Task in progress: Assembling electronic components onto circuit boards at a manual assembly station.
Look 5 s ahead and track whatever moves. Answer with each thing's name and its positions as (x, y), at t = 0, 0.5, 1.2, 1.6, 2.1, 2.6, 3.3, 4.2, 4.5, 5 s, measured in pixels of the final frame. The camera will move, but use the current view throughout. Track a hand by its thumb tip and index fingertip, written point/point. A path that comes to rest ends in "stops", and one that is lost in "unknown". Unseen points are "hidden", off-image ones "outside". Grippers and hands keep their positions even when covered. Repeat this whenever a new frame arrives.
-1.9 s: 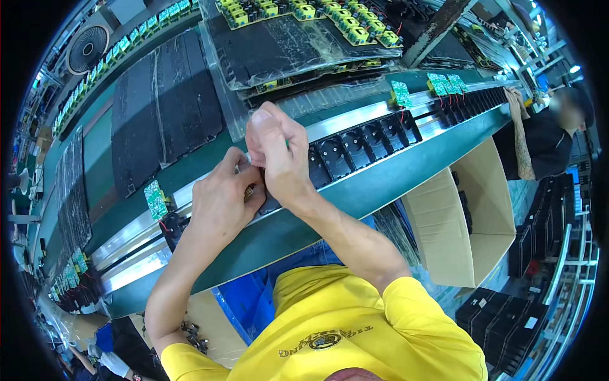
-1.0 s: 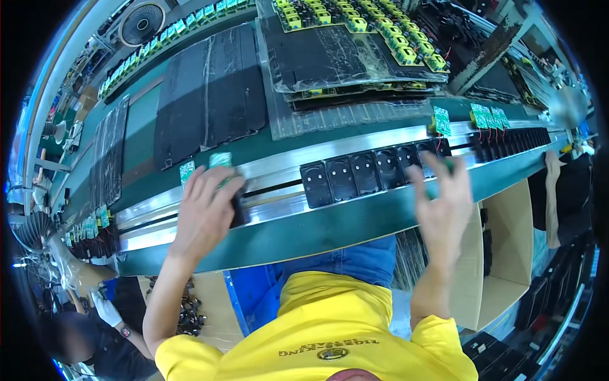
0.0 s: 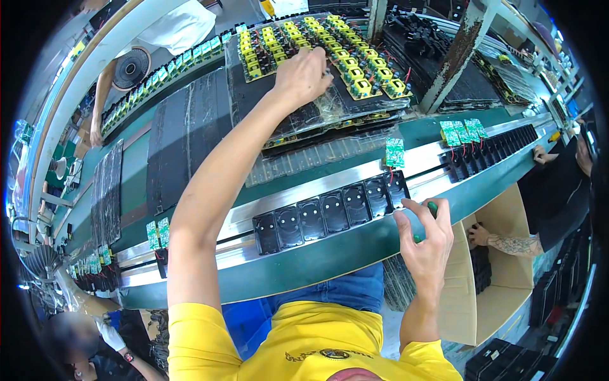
green-handled cutting pliers: (427, 215) (387, 214) (460, 292) (469, 307) (439, 289) (354, 273) (301, 249) (303, 248) (304, 248) (305, 225)
small circuit board with wires: (322, 72) (336, 237) (466, 312) (454, 318) (410, 326) (256, 262) (232, 222) (237, 225) (238, 224) (238, 233)
left hand: (324, 78)/(314, 72) (334, 253)/(354, 155) (436, 269)/(461, 217) (416, 267)/(408, 259) (382, 259)/(373, 264) (282, 260)/(279, 256) (253, 222)/(250, 220) (253, 225)/(249, 224) (253, 224)/(250, 224) (253, 228)/(255, 225)
right hand: (401, 218)/(406, 204) (353, 238)/(343, 201) (449, 278)/(440, 277) (457, 299)/(461, 293) (405, 295)/(414, 282) (314, 284)/(313, 273) (285, 249)/(286, 245) (286, 248)/(288, 245) (288, 248)/(288, 244) (280, 202)/(274, 194)

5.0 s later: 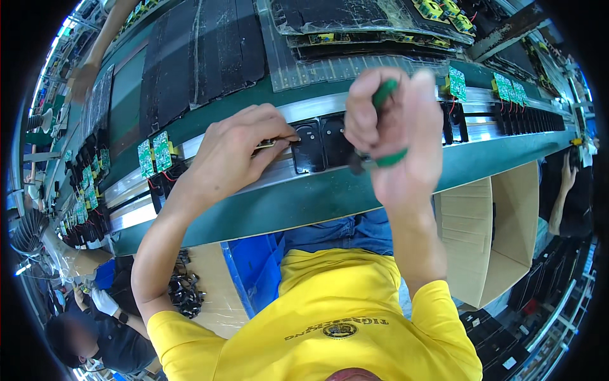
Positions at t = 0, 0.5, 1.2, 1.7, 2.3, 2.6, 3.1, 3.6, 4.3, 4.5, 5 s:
green-handled cutting pliers: (381, 133) (332, 110) (332, 102) (360, 167) (355, 167) (355, 166) (351, 167) (347, 167) (352, 166) stops
small circuit board with wires: (265, 144) hidden hidden (286, 140) (295, 139) (298, 138) (297, 137) (303, 137) (299, 133) (298, 134) hidden
left hand: (280, 141)/(283, 137) (280, 139)/(289, 137) (293, 135)/(297, 132) (296, 136)/(297, 130) (295, 133)/(295, 132) (293, 133)/(296, 129) (298, 135)/(296, 134) (293, 134)/(295, 131) (292, 134)/(293, 131) (293, 131)/(291, 132) (295, 132)/(296, 131)
right hand: (352, 96)/(336, 87) (378, 49)/(326, 57) (355, 50)/(328, 63) (338, 168)/(337, 157) stops

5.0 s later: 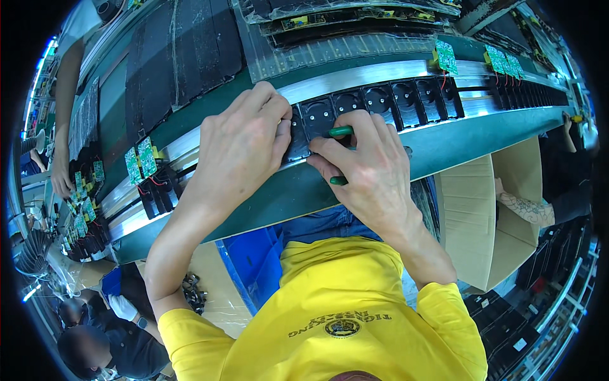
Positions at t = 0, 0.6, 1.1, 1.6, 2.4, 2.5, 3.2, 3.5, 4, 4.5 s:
green-handled cutting pliers: (341, 152) (322, 90) (287, 73) (315, 146) (475, 112) (456, 108) (469, 136) (488, 139) (481, 117) (432, 153)
small circuit board with wires: hidden hidden hidden hidden (165, 132) (145, 150) stops
black plastic housing: (297, 135) (302, 138) hidden hidden (196, 176) (183, 188) (175, 189) (171, 190) (165, 192) (165, 192)
small circuit board with wires: hidden hidden hidden hidden hidden hidden outside (415, 36) (381, 126) (280, 160)
left hand: (277, 122)/(277, 121) (279, 130)/(277, 129) (269, 137)/(267, 122) (275, 146)/(280, 125) (187, 168)/(190, 149) (166, 184)/(169, 165) (415, 2)/outside (421, 57)/(427, 3) (378, 165)/(402, 67) (330, 160)/(327, 152)
right hand: (322, 154)/(319, 146) (331, 34)/(295, 39) (260, 47)/(254, 63) (288, 164)/(280, 137) (451, 103)/(457, 100) (433, 98)/(440, 96) (441, 129)/(449, 120) (449, 112)/(457, 94) (399, 132)/(410, 102) (349, 171)/(355, 151)

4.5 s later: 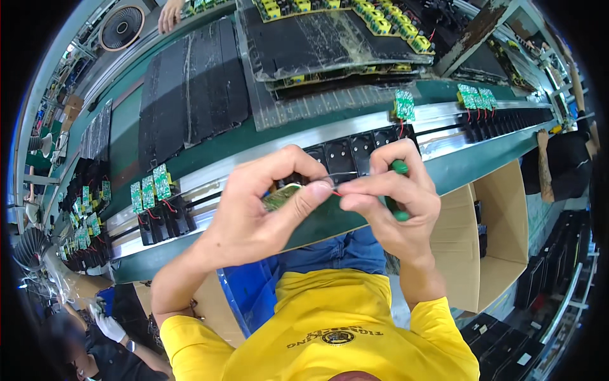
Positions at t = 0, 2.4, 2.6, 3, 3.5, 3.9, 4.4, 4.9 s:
green-handled cutting pliers: (399, 186) (324, 193) (324, 193) (323, 194) (324, 193) (334, 220) (297, 144) (294, 151)
small circuit board with wires: (283, 194) (256, 170) (257, 169) (255, 170) (258, 172) (257, 173) hidden hidden
left hand: (320, 195)/(318, 189) (270, 166)/(265, 164) (270, 166)/(266, 166) (269, 166)/(265, 166) (272, 168)/(267, 168) (273, 172)/(272, 171) (267, 175)/(270, 171) (278, 175)/(280, 169)
right hand: (334, 204)/(338, 188) (303, 196)/(304, 185) unknown

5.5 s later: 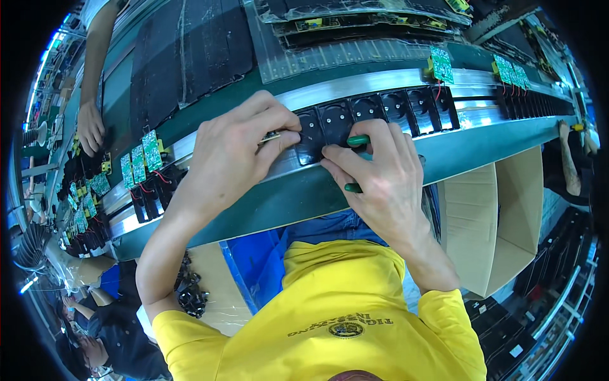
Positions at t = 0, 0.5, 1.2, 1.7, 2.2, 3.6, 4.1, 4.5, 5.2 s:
green-handled cutting pliers: (356, 160) (354, 160) (354, 161) (339, 93) (313, 109) hidden hidden (523, 112) (461, 115)
small circuit board with wires: (270, 137) (280, 133) (282, 121) (283, 113) hidden (161, 134) (156, 143) (152, 151) (152, 151)
black plastic housing: (309, 137) (307, 138) (310, 139) (316, 140) (316, 140) (197, 167) hidden hidden hidden
small circuit board with wires: hidden hidden hidden hidden hidden hidden hidden outside (402, 93)
group of housings with circuit boards: (514, 89) (514, 89) (514, 89) (514, 89) (514, 89) (511, 92) (497, 93) (468, 96) (471, 86)
left hand: (287, 144)/(289, 133) (292, 124)/(292, 122) (297, 125)/(295, 124) (296, 130)/(294, 128) (296, 135)/(296, 130) (178, 172)/(187, 151) (216, 79)/(233, 54) outside (399, 114)/(430, 21)
right hand: (336, 159)/(333, 149) (333, 159)/(330, 151) (332, 160)/(329, 150) (340, 43)/(295, 43) (324, 44)/(292, 54) (523, 104)/(525, 104) (526, 105)/(526, 105) (510, 105)/(510, 106) (421, 104)/(422, 77)

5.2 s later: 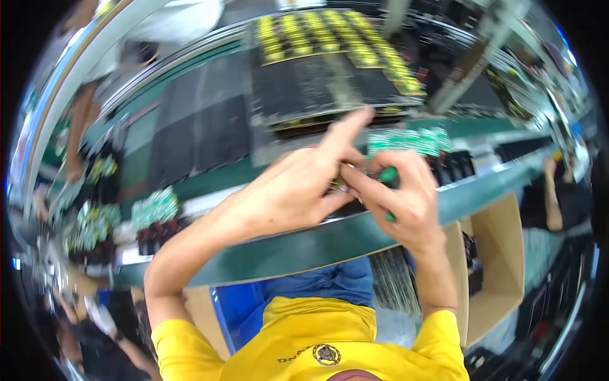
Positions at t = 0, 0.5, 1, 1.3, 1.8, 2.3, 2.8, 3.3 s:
green-handled cutting pliers: (388, 189) (380, 218) (366, 227) (340, 225) (325, 227) (326, 227) (325, 226) (300, 184)
small circuit board with wires: (341, 179) (327, 244) (257, 215) (246, 195) (258, 191) (261, 192) (262, 195) hidden
black plastic housing: (303, 203) (303, 203) (303, 203) (303, 203) (291, 208) stops
left hand: (342, 194)/(362, 120) (328, 256)/(334, 217) (296, 218)/(294, 219) (272, 199)/(268, 201) (272, 198)/(271, 195) (273, 198)/(272, 195) (275, 200)/(274, 198) (270, 201)/(276, 200)
right hand: (359, 184)/(353, 166) (337, 235)/(345, 219) (313, 228)/(314, 212) (309, 228)/(310, 214) (308, 226)/(306, 214) (309, 226)/(305, 214) (303, 226)/(300, 203) (331, 132)/(291, 144)

